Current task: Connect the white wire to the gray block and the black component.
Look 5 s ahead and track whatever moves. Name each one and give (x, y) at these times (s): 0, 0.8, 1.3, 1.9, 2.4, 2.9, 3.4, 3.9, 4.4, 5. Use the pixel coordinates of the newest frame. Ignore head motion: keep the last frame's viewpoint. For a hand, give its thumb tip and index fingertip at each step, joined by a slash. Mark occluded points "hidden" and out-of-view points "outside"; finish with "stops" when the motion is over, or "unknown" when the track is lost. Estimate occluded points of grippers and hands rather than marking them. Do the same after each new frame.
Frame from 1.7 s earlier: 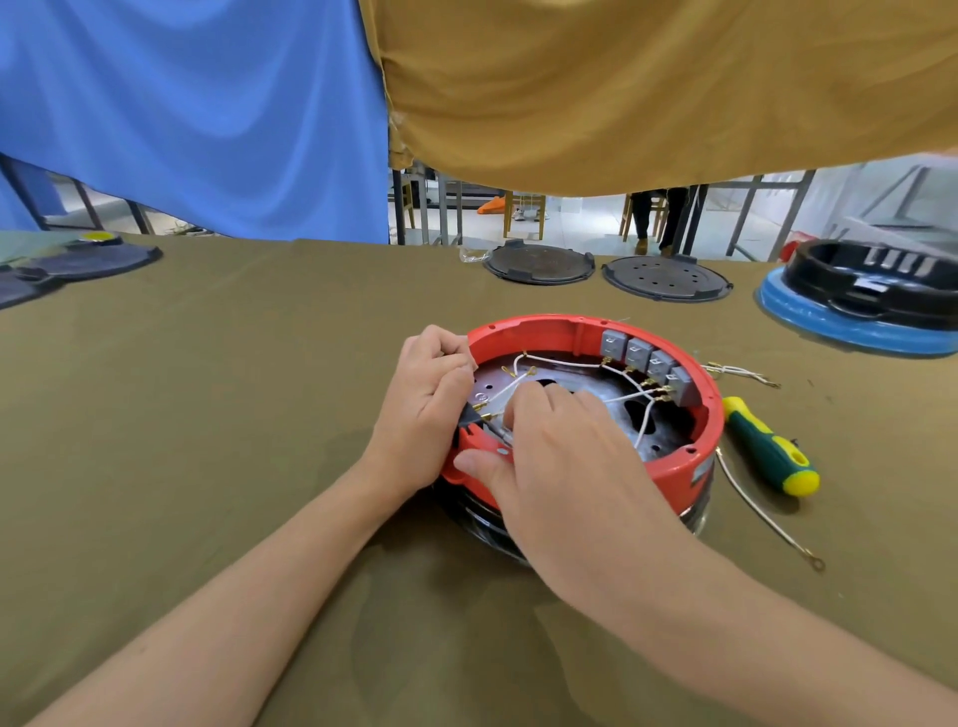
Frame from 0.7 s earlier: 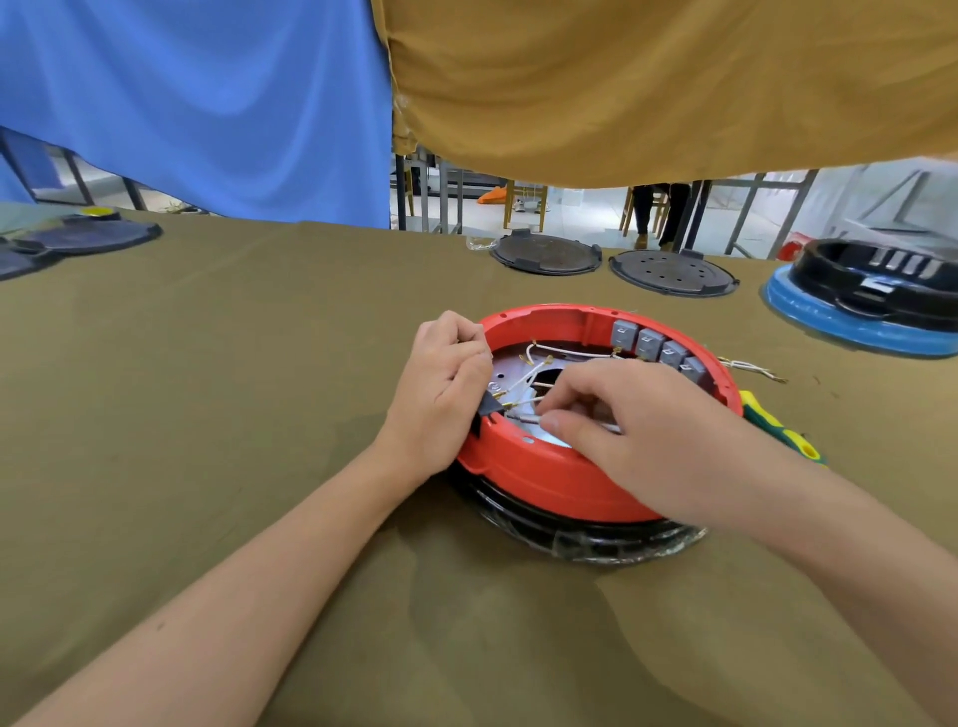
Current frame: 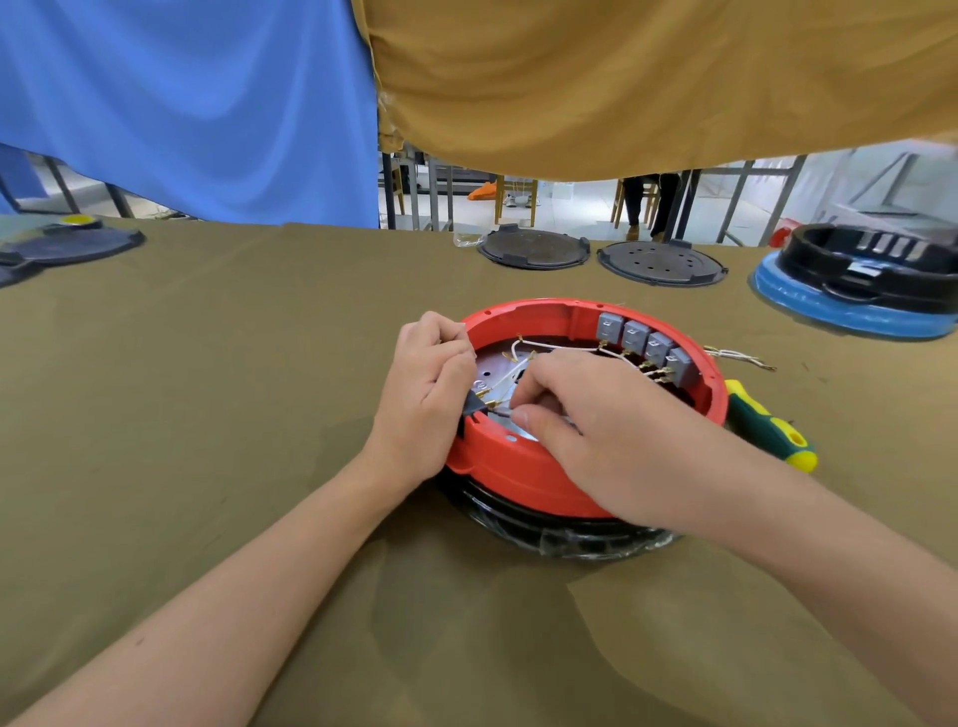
round red and black appliance housing: (581, 420) (581, 418) (581, 417) (582, 416) (587, 427) (595, 430) stops
thin silver metal pick tool: (504, 412) (496, 419) (504, 422) (539, 402) (568, 386) (509, 375) (508, 391) (509, 391) (521, 391) (512, 383)
left hand: (460, 354)/(466, 392) (456, 355)/(462, 395) (455, 355)/(462, 397) (461, 358)/(466, 399) (471, 357)/(474, 403) (482, 359)/(503, 332) (477, 365)/(498, 333) stops
right hand: (509, 398)/(515, 410) (498, 399)/(501, 402) (469, 408)/(520, 425) (506, 425)/(514, 411) (528, 392)/(533, 390) (520, 397)/(524, 409) (504, 410)/(497, 423) (504, 412)/(501, 420) (505, 405)/(514, 407) (520, 403)/(546, 399)

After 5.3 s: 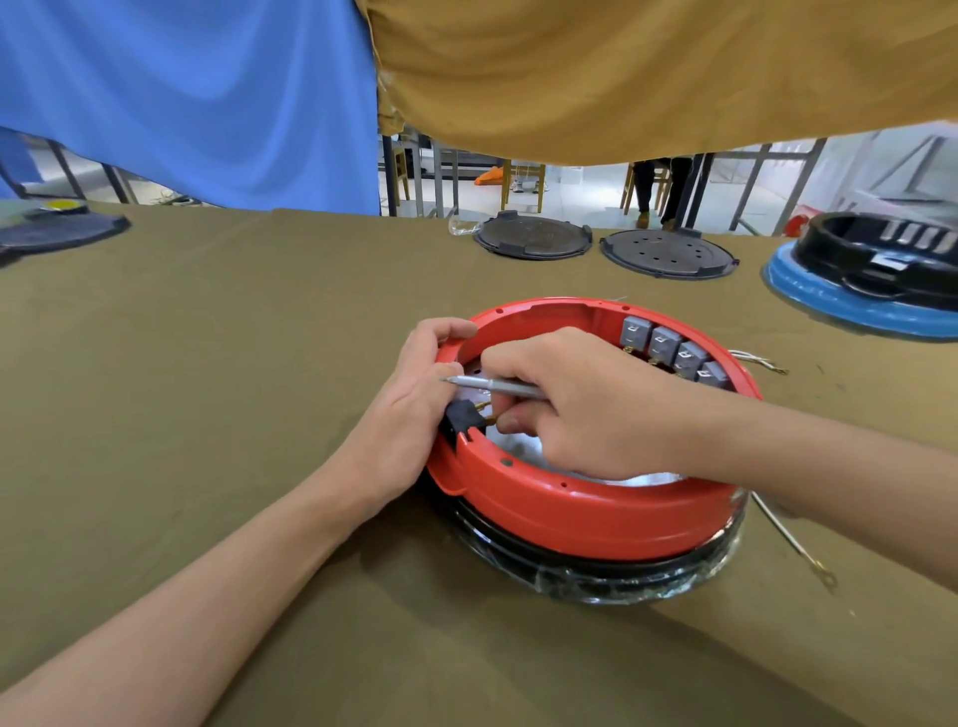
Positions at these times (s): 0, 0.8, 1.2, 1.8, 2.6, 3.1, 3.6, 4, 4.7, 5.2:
round red and black appliance housing: (590, 444) (596, 448) (591, 447) (587, 447) (547, 446) (547, 442) (555, 440) (576, 435) (590, 444) (591, 445)
thin silver metal pick tool: (495, 385) (480, 385) (512, 406) (576, 331) (907, 476) (795, 396) (880, 340) (722, 262) (529, 331) (530, 360)
long white wire with ring terminal: (784, 532) (784, 532) (784, 532) (784, 532) (784, 532) (828, 569) (802, 447) (633, 326) (500, 366) (504, 382)
short white wire with brass terminals: (491, 420) (496, 418) (516, 396) (547, 365) (802, 517) (789, 499) (776, 483) stops
left hand: (457, 369)/(481, 334) (466, 374)/(486, 336) (456, 373)/(486, 335) (455, 373)/(481, 339) (412, 383)/(458, 352) (416, 386)/(459, 352) (429, 378)/(469, 347) (466, 344)/(492, 319) (480, 345)/(490, 318) (475, 348)/(492, 320)
right hand: (507, 412)/(522, 419) (511, 402)/(507, 418) (526, 416)/(547, 417) (543, 368)/(554, 378) (781, 474)/(798, 492) (750, 444)/(773, 447) (754, 382)/(799, 378) (632, 329)/(662, 317) (504, 361)/(504, 375) (514, 386)/(505, 396)

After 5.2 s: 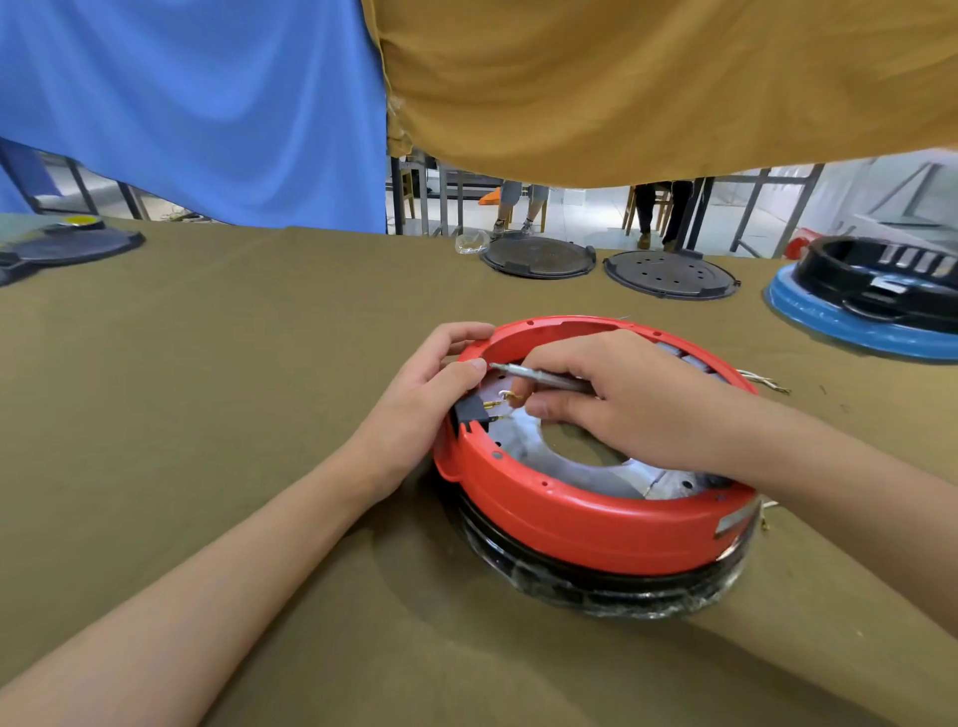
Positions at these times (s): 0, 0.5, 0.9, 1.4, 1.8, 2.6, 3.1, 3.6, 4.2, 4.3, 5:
round red and black appliance housing: (596, 462) (596, 462) (597, 462) (599, 462) (564, 460) (536, 489) (540, 531) (567, 549) stops
thin silver metal pick tool: (539, 376) (515, 387) (508, 390) (530, 374) (742, 321) (788, 550) stops
long white wire with ring terminal: (513, 397) (503, 419) (496, 419) (536, 424) (568, 562) stops
short white wire with brass terminals: (769, 507) (769, 507) (769, 507) (769, 507) (769, 507) (760, 508) (733, 373) (603, 392) (566, 371) (563, 366) (597, 387)
left hand: (482, 364)/(499, 337) (481, 366)/(500, 338) (475, 362)/(499, 338) (475, 365)/(498, 333) (442, 385)/(493, 327) (430, 373)/(469, 330) (430, 384)/(478, 353) (487, 387)/(484, 370) (558, 354)/(552, 377) (556, 342)/(553, 369) (581, 396)/(581, 398)
right hand: (521, 402)/(512, 412) (503, 409)/(520, 425) (496, 410)/(517, 425) (520, 391)/(538, 411) (668, 310)/(648, 339) (764, 495)/(755, 492) (749, 375)/(725, 369) (590, 366)/(579, 369) (569, 386)/(564, 391) (571, 390)/(564, 384) (605, 393)/(597, 372)

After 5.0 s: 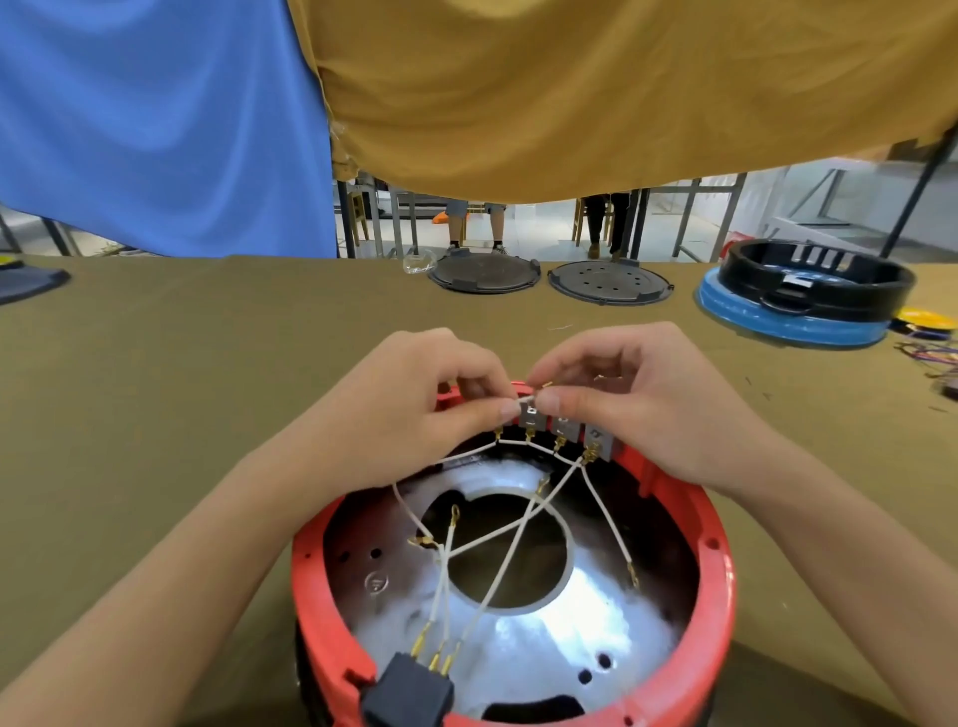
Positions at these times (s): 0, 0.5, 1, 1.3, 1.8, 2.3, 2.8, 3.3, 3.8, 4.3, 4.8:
round red and black appliance housing: (512, 562) (512, 562) (499, 566) (488, 568) (486, 565) (486, 568) (478, 561) (490, 539) (493, 520) (504, 520) (502, 525)
short white wire with brass terminals: (527, 397) (537, 402) (547, 443) (558, 442) (566, 443) (566, 443) (570, 442) (522, 418) stops
white jumper wire with two brass clips: hidden hidden hidden hidden hidden hidden hidden hidden (640, 369) (678, 350) (735, 315)
left hand: (516, 406)/(515, 409) (532, 401)/(534, 409) (532, 434)/(522, 449) (543, 437)/(530, 455) (551, 437)/(541, 459) (552, 434)/(546, 459) (581, 403)/(530, 432) (462, 382)/(462, 399) (418, 384)/(455, 366) stops
right hand: (537, 401)/(529, 383) (543, 415)/(537, 397) (570, 386)/(541, 380) (571, 393)/(534, 392) (568, 390)/(534, 390) (568, 388)/(534, 388) (568, 391)/(531, 390) (557, 387)/(552, 370) (677, 368)/(655, 354) (684, 343)/(682, 348) (754, 301)/(747, 304)

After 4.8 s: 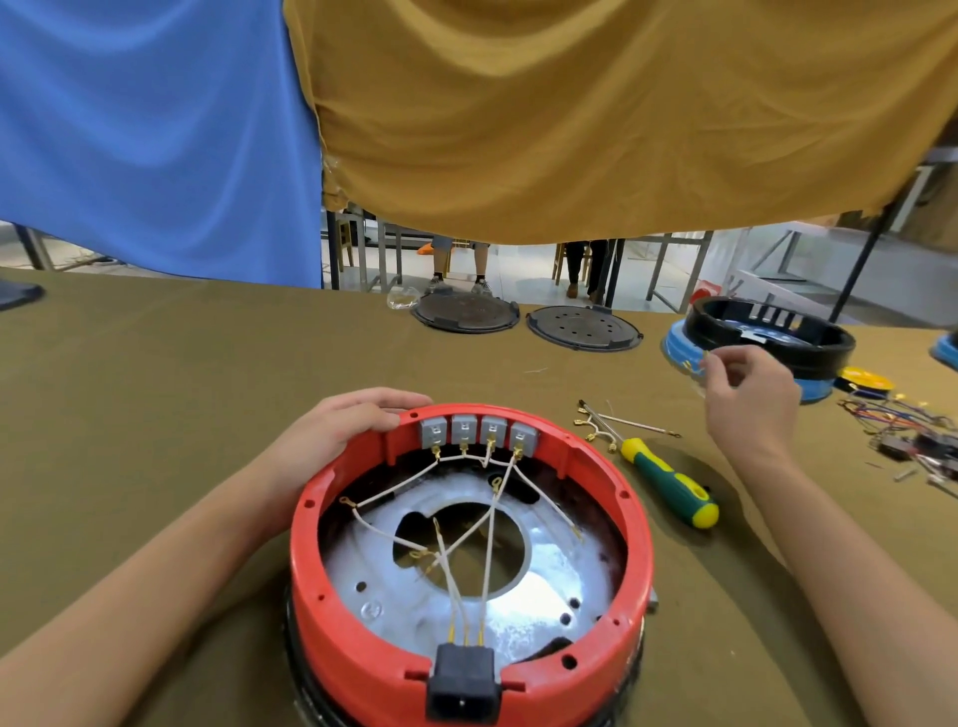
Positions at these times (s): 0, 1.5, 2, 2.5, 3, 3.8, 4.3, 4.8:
round red and black appliance housing: (470, 567) (491, 591) (491, 591) (491, 591) (491, 591) (499, 589) stops
white jumper wire with two brass clips: (693, 370) (477, 439) (469, 443) (457, 446) (447, 467) stops
left hand: (397, 422)/(432, 407) (467, 430)/(468, 420) (455, 418)/(462, 409) (447, 454)/(445, 442) (451, 456)/(448, 451) (409, 454)/(438, 419) (419, 458)/(438, 421) (424, 457)/(439, 423)
right hand: (711, 358)/(704, 360) (477, 406)/(456, 386) (479, 423)/(476, 412) (463, 437)/(473, 421) (445, 457)/(458, 467) (444, 459)/(457, 468) (437, 460)/(449, 470) (433, 451)/(449, 459)

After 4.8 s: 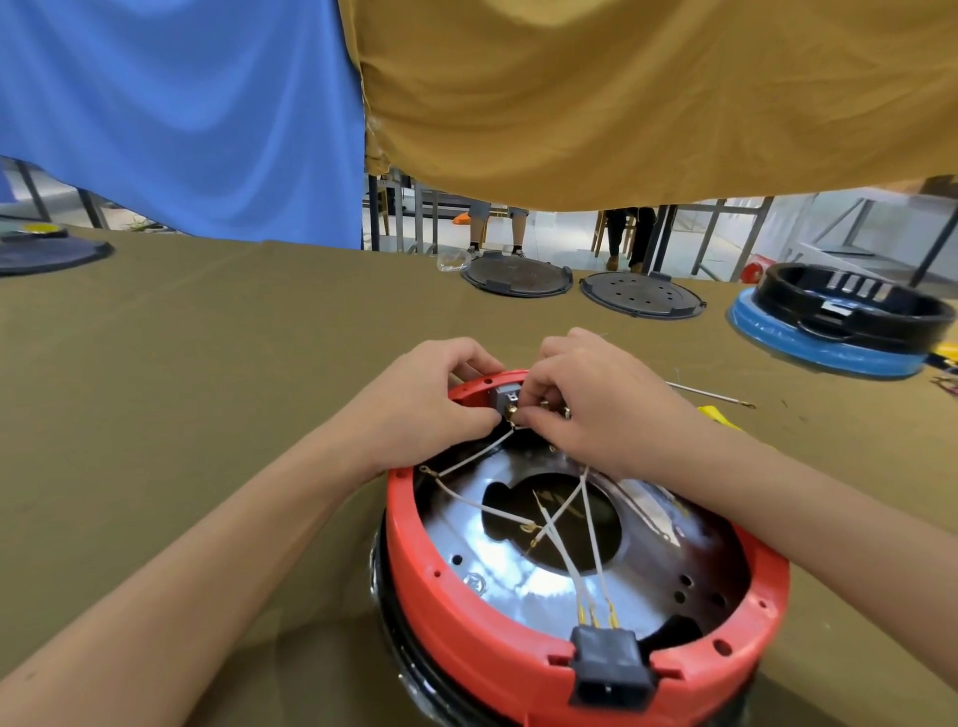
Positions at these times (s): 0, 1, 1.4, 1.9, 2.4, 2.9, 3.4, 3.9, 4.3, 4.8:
left hand: (498, 413)/(512, 379) (519, 424)/(535, 424) (521, 425)/(536, 425) (516, 421)/(539, 394) (527, 409)/(522, 378) (516, 404)/(528, 371) (509, 409)/(526, 375) stops
right hand: (507, 407)/(522, 416) (535, 421)/(555, 433) (539, 413)/(550, 432) (534, 402)/(543, 414) (530, 403)/(545, 391) (541, 406)/(533, 364) (534, 410)/(534, 377) (539, 398)/(534, 377) (541, 397)/(533, 376) (546, 392)/(532, 374)

